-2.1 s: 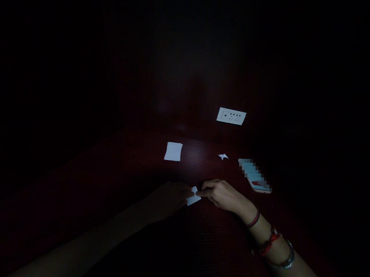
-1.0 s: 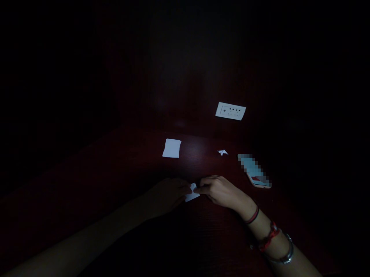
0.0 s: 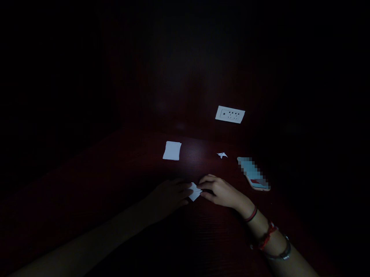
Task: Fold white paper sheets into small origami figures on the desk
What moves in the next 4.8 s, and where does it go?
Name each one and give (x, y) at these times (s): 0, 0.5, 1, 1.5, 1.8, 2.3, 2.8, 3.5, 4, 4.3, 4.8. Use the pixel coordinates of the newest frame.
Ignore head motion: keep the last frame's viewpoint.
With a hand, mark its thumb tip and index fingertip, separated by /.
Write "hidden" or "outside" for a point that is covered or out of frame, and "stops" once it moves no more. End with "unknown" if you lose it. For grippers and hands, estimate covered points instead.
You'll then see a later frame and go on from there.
right hand: (203, 195)/(196, 190) (201, 193)/(197, 186) (201, 192)/(202, 187) (201, 193)/(202, 191) (201, 193)/(198, 190) (204, 198)/(197, 200) (204, 198)/(197, 200) (203, 201)/(200, 201) (204, 198)/(198, 197) (205, 195)/(200, 198) (208, 197)/(205, 202)

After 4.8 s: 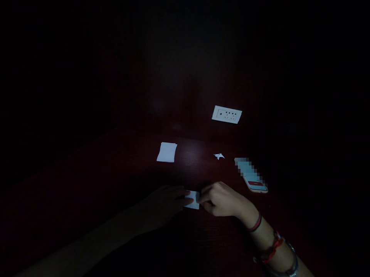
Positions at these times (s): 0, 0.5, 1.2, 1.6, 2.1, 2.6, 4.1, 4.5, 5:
right hand: (206, 204)/(202, 209) (205, 204)/(195, 206) (207, 204)/(196, 204) (205, 213)/(205, 215) (203, 196)/(196, 189) (202, 196)/(195, 196) (195, 191)/(195, 193) stops

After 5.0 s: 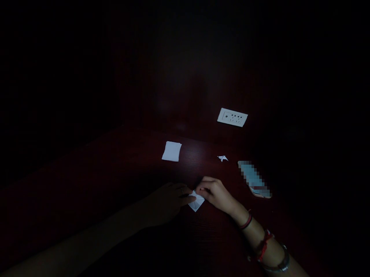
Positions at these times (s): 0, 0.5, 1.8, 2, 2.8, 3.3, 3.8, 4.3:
small folded white paper: (196, 201) (196, 201) (194, 202) (194, 202) (191, 197) stops
left hand: (178, 205)/(197, 200) (179, 205)/(199, 199) (180, 202)/(196, 200) (178, 203)/(195, 201) (184, 204)/(194, 193) (188, 200)/(191, 200) (186, 203)/(191, 204) (187, 206)/(192, 204)
right hand: (200, 192)/(197, 195) (207, 199)/(196, 199) (207, 200)/(198, 203) (209, 198)/(201, 201) (201, 203)/(199, 202) (195, 202)/(192, 189) (195, 200)/(195, 193) (195, 199)/(195, 192)

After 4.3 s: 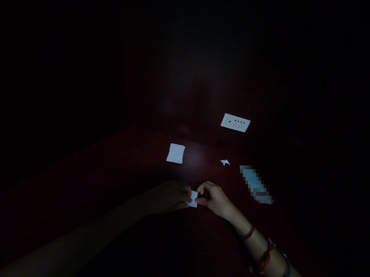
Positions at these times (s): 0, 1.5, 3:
right hand: (197, 201)/(197, 194) (201, 203)/(193, 205) (206, 208)/(194, 206)

